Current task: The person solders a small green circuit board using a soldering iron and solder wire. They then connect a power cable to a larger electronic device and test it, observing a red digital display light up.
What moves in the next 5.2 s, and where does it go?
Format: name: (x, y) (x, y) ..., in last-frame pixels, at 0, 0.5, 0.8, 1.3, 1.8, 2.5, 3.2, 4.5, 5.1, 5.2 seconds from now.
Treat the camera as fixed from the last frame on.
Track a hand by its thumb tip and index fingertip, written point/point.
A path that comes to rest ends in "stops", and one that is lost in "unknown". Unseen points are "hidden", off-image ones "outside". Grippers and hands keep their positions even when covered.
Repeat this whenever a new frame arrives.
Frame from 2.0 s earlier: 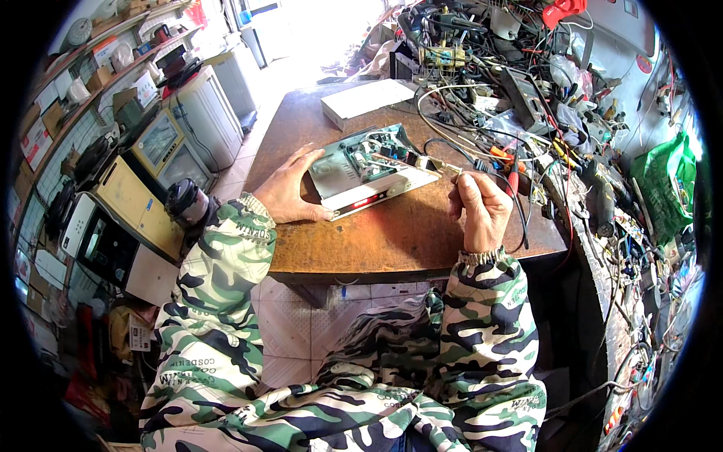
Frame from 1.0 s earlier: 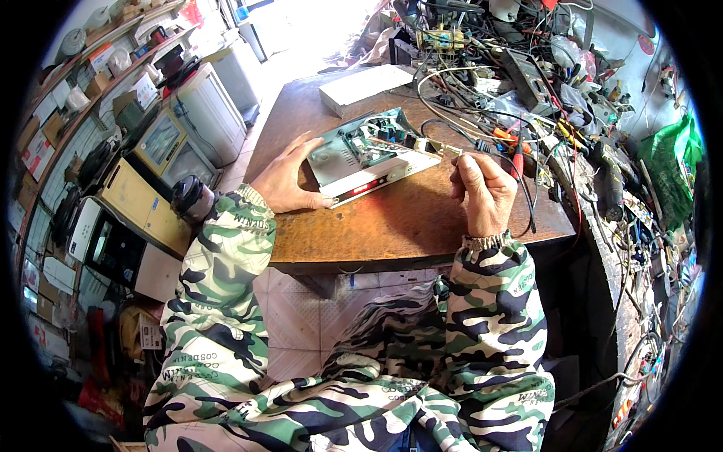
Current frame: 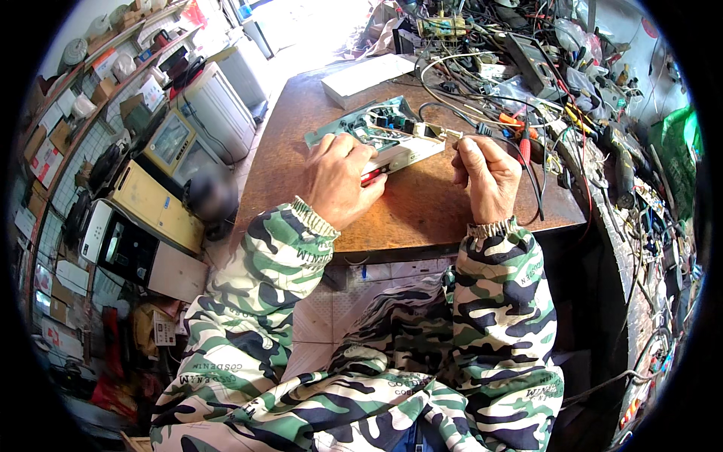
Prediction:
left hand: (375, 176)/(369, 155) (379, 173)/(368, 157) (380, 169)/(366, 152) (383, 168)/(372, 151) (378, 170)/(366, 150) (386, 169)/(374, 149) (383, 166)/(369, 153) (325, 131)/(323, 130) (382, 163)/(370, 150) (385, 162)/(373, 148)

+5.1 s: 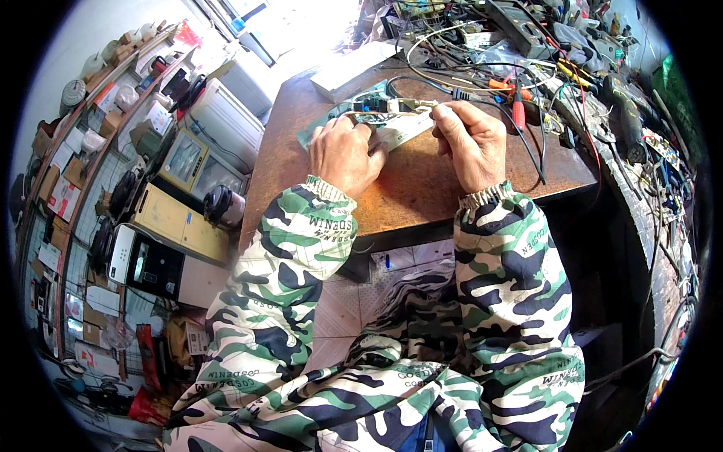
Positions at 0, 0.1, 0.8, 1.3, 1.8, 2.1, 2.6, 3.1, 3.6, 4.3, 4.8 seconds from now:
open metal set-top box with red display: (365, 121) (367, 120) (369, 121) (392, 144) (392, 144) (392, 144) (392, 144) (392, 144) (392, 144) (377, 142) (396, 134)
small orange power supply board: (396, 105) (400, 104) (400, 105) (409, 104) (397, 109) (400, 118) (402, 134) (407, 130) (400, 135) (399, 147) (398, 163)
black power cable: (460, 95) (463, 94) (464, 94) (471, 95) (458, 100) (462, 117) (467, 141) (474, 139) (472, 131) (466, 135) (470, 144)
left hand: (379, 147)/(366, 137) (382, 146)/(370, 134) (383, 147)/(374, 133) (377, 141)/(370, 130) (280, 133)/(277, 128) (336, 58)/(333, 58) (416, 17)/(407, 27) outside/(426, 4) (321, 111)/(324, 107) (323, 149)/(329, 128) (346, 177)/(360, 141)
right hand: (437, 108)/(429, 117) (439, 108)/(431, 117) (441, 107)/(434, 117) (444, 108)/(438, 118) (435, 121)/(433, 129) (451, 138)/(450, 137) (438, 163)/(442, 155) (437, 170)/(447, 153) (445, 168)/(449, 154) (446, 175)/(451, 170) (450, 176)/(452, 173)

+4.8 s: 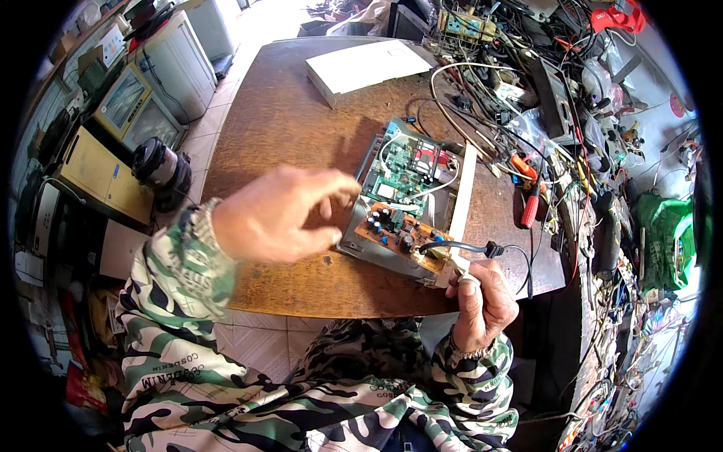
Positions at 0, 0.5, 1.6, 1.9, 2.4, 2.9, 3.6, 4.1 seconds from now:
open metal set-top box with red display: (410, 201) (410, 201) (414, 203) (412, 201) (428, 218) (418, 183) (404, 139) (420, 178)
black power cable: (493, 249) (483, 253) (471, 264) (464, 260) (453, 258) hidden hidden (435, 245)
left hand: (332, 237)/(355, 187) (377, 275)/(420, 205) (368, 246)/(408, 208) (362, 237)/(403, 202) (365, 231)/(401, 206) (369, 233)/(396, 211) (379, 237)/(398, 219) (395, 230)/(410, 213)
right hand: (464, 278)/(461, 267) (454, 278)/(452, 266) (424, 293)/(456, 269) (422, 297)/(455, 271) (426, 297)/(461, 276) (434, 308)/(474, 278) (438, 301)/(472, 273) (436, 303)/(467, 268)

